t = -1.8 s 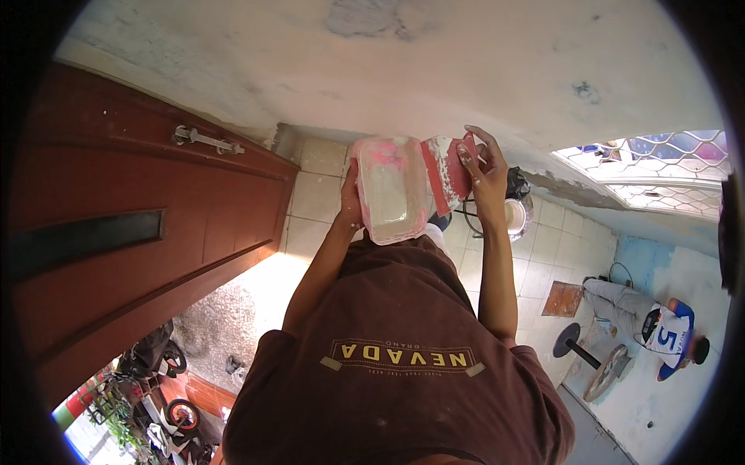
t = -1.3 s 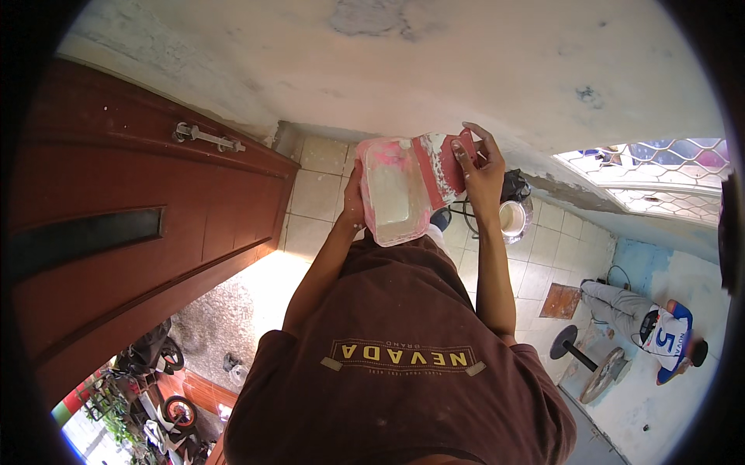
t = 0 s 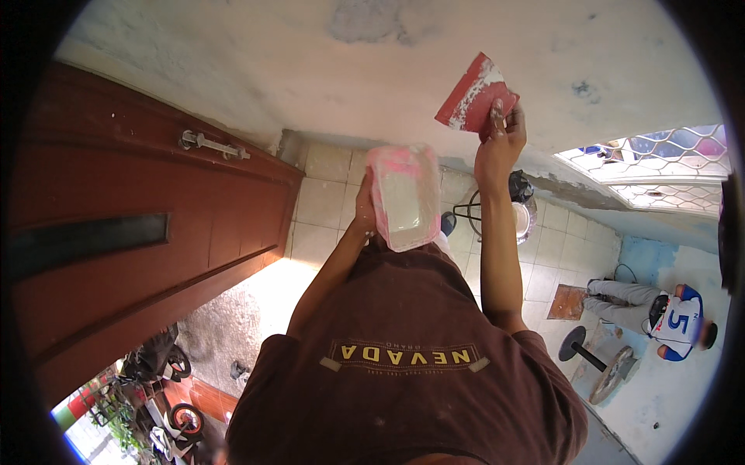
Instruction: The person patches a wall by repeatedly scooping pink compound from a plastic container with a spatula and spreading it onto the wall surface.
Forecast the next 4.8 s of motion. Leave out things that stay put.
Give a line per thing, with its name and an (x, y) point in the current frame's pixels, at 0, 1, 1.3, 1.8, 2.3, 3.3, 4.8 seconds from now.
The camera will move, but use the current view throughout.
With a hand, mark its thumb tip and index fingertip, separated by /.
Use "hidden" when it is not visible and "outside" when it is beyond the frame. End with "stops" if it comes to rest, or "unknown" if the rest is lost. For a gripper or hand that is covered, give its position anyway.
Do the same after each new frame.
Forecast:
pink plastic container: (404, 196) (495, 193) (508, 198) (526, 200) (547, 210) (545, 190) (557, 214)
red putty spatula: (476, 98) (542, 185) (551, 188) (561, 185) (572, 173) (613, 197) (586, 190)
left hand: (366, 168)/(394, 161) (471, 155)/(495, 161) (490, 159)/(508, 165) (514, 163)/(526, 168) (536, 178)/(546, 181) (531, 170)/(539, 166) (551, 189)/(556, 187)
right hand: (497, 102)/(497, 91) (559, 174)/(550, 171) (567, 175)/(560, 171) (576, 172)/(569, 171) (587, 165)/(580, 162) (609, 199)/(602, 185) (592, 203)/(590, 196)

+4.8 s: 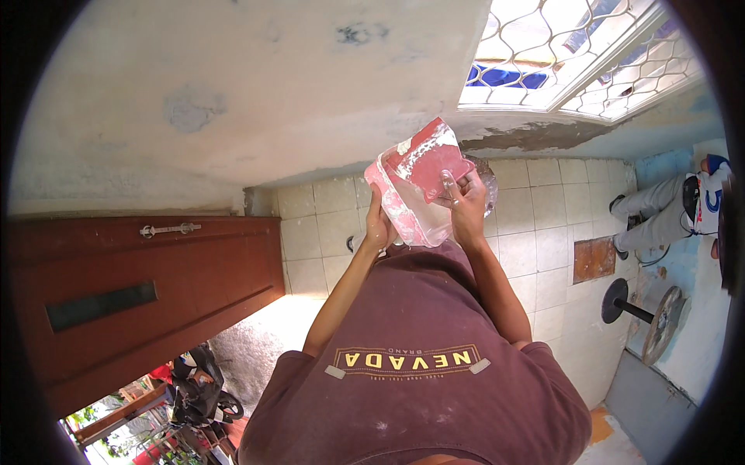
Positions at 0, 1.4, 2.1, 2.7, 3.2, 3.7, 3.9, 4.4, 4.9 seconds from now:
pink plastic container: (407, 206) (344, 223) (320, 236) (320, 240) (322, 243) (320, 247) stops
red putty spatula: (428, 159) (409, 170) (405, 140) (412, 136) (422, 136) (427, 153) (425, 138) (428, 153) (380, 133)
left hand: (371, 185)/(402, 173) (309, 216)/(330, 205) (285, 228)/(306, 218) (288, 229)/(310, 223) (289, 233)/(312, 226) unknown
right hand: (444, 173)/(444, 162) (419, 177)/(416, 174) (406, 145)/(408, 144) (418, 138)/(419, 135) (424, 140)/(426, 138) (427, 155)/(431, 153) (425, 142)/(428, 139) (426, 154)/(428, 151) (382, 145)/(387, 139)

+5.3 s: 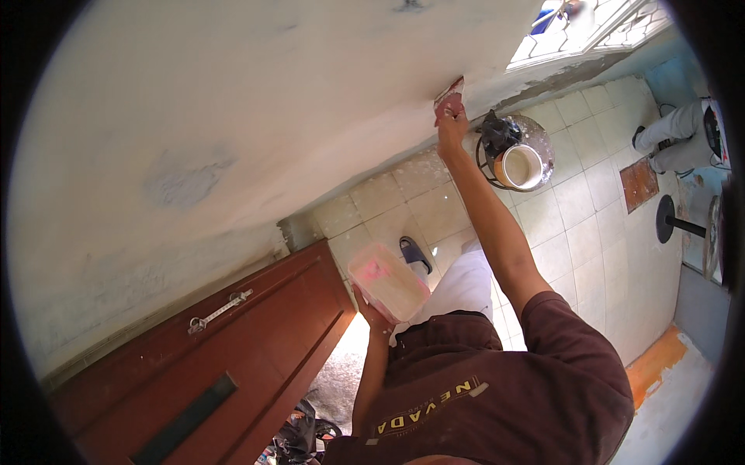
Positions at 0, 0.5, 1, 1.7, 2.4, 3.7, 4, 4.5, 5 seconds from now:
pink plastic container: (389, 284) (373, 285) (351, 297) (343, 291) (337, 295) (336, 301) stops
red putty spatula: (449, 100) (395, 145) (438, 104) (460, 123) (390, 143) (393, 125) (380, 152) (355, 137) (407, 117)
left hand: (351, 285)/(368, 264) (337, 290)/(353, 267) (318, 299)/(334, 278) (313, 291)/(333, 274) (307, 296)/(325, 277) (307, 304)/(324, 284) stops
right hand: (443, 107)/(444, 103) (399, 154)/(399, 142) (434, 106)/(433, 103) (453, 126)/(456, 121) (393, 149)/(396, 146) (388, 136)/(392, 125) (381, 158)/(385, 151) (353, 149)/(354, 148) (404, 122)/(413, 111)

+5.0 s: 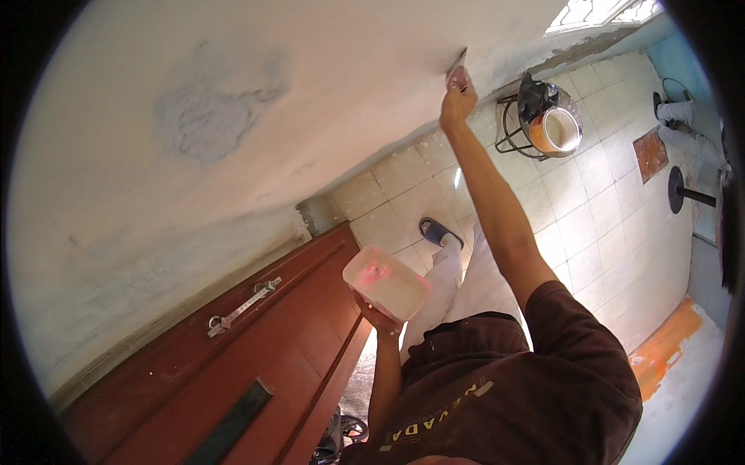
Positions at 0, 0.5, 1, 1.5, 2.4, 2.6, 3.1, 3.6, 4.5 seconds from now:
pink plastic container: (387, 284) (388, 278) (392, 280) (398, 275) (391, 275) (391, 262) (437, 215) (532, 190) (549, 196)
red putty spatula: (458, 73) (445, 107) (452, 79) (421, 88) (406, 103) (434, 167) (502, 235) (560, 162) (571, 139)
left hand: (356, 291)/(372, 267) (354, 289)/(370, 265) (356, 287)/(373, 261) (360, 282)/(378, 256) (355, 281)/(372, 256) (349, 269)/(369, 240) (393, 217)/(424, 181) (474, 180)/(508, 148) (511, 186)/(518, 163)
right hand: (456, 77)/(462, 67) (436, 111)/(437, 109) (454, 79)/(455, 76) (430, 93)/(428, 89) (421, 110)/(421, 105) (448, 162)/(445, 150) (531, 220)/(520, 204) (588, 171)/(582, 163) (573, 116)/(572, 120)

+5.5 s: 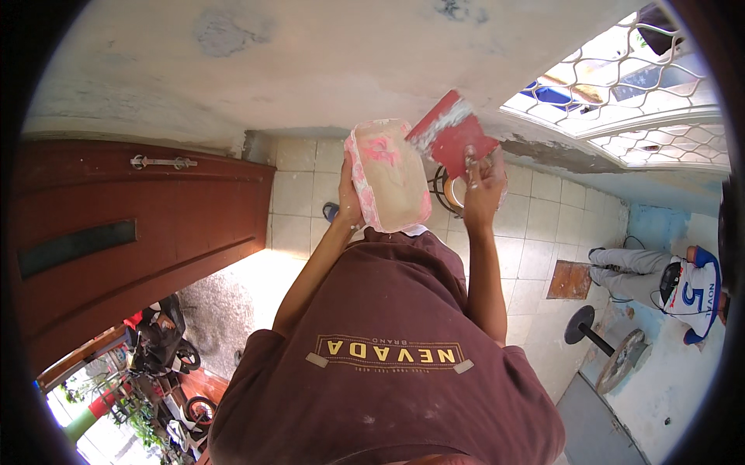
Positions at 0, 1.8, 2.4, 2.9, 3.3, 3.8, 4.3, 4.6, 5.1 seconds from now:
pink plastic container: (388, 177) (396, 171) (395, 169) (402, 168) (401, 165) (396, 168) (398, 164) (375, 162) (326, 169)
red putty spatula: (452, 134) (423, 167) (418, 164) (413, 165) (401, 169) (407, 153) (402, 169) (415, 166) (425, 157)
left hand: (345, 153)/(378, 145) (359, 154)/(397, 141) (358, 154)/(398, 141) (368, 150)/(407, 135) (370, 153)/(401, 137) (365, 149)/(398, 131) (365, 150)/(399, 134) (349, 152)/(382, 136) (295, 169)/(324, 152)
right hand: (472, 149)/(478, 137) (430, 169)/(435, 146) (430, 166)/(437, 153) (424, 175)/(431, 156) (411, 177)/(416, 159) (418, 159)/(426, 139) (414, 171)/(420, 152) (435, 158)/(428, 155) (440, 164)/(434, 156)

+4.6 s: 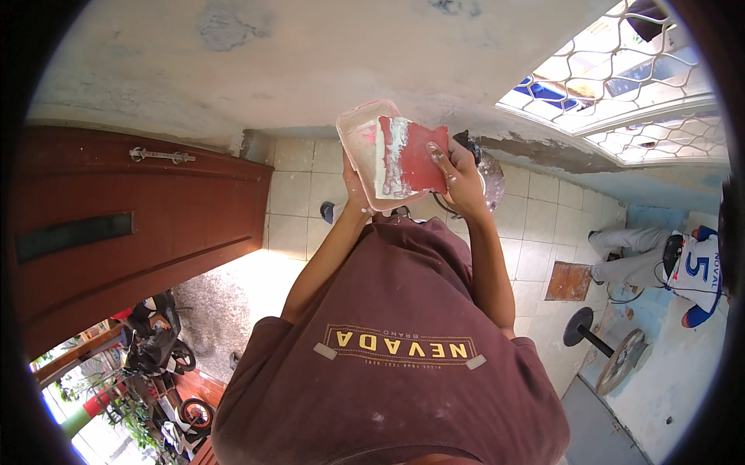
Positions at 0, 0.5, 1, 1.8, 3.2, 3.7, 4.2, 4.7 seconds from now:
pink plastic container: (371, 155) (322, 164) (282, 193) (264, 182) (266, 184) (254, 183) (252, 197) (253, 187)
red putty spatula: (411, 157) (420, 152) (406, 77) (403, 74) (413, 100) (385, 86) (356, 71) (409, 86)
left hand: (346, 144)/(379, 129) (292, 163)/(321, 147) (253, 190)/(278, 176) (237, 182)/(257, 169) (237, 181)/(260, 167) (226, 178)/(251, 168) (231, 187)/(255, 183) (233, 176)/(258, 174)
right hand: (430, 148)/(423, 147) (435, 158)/(429, 151) (418, 77)/(410, 73) (417, 80)/(406, 76) (421, 98)/(414, 96) (391, 90)/(390, 88) (339, 77)/(348, 77) (407, 84)/(404, 87)

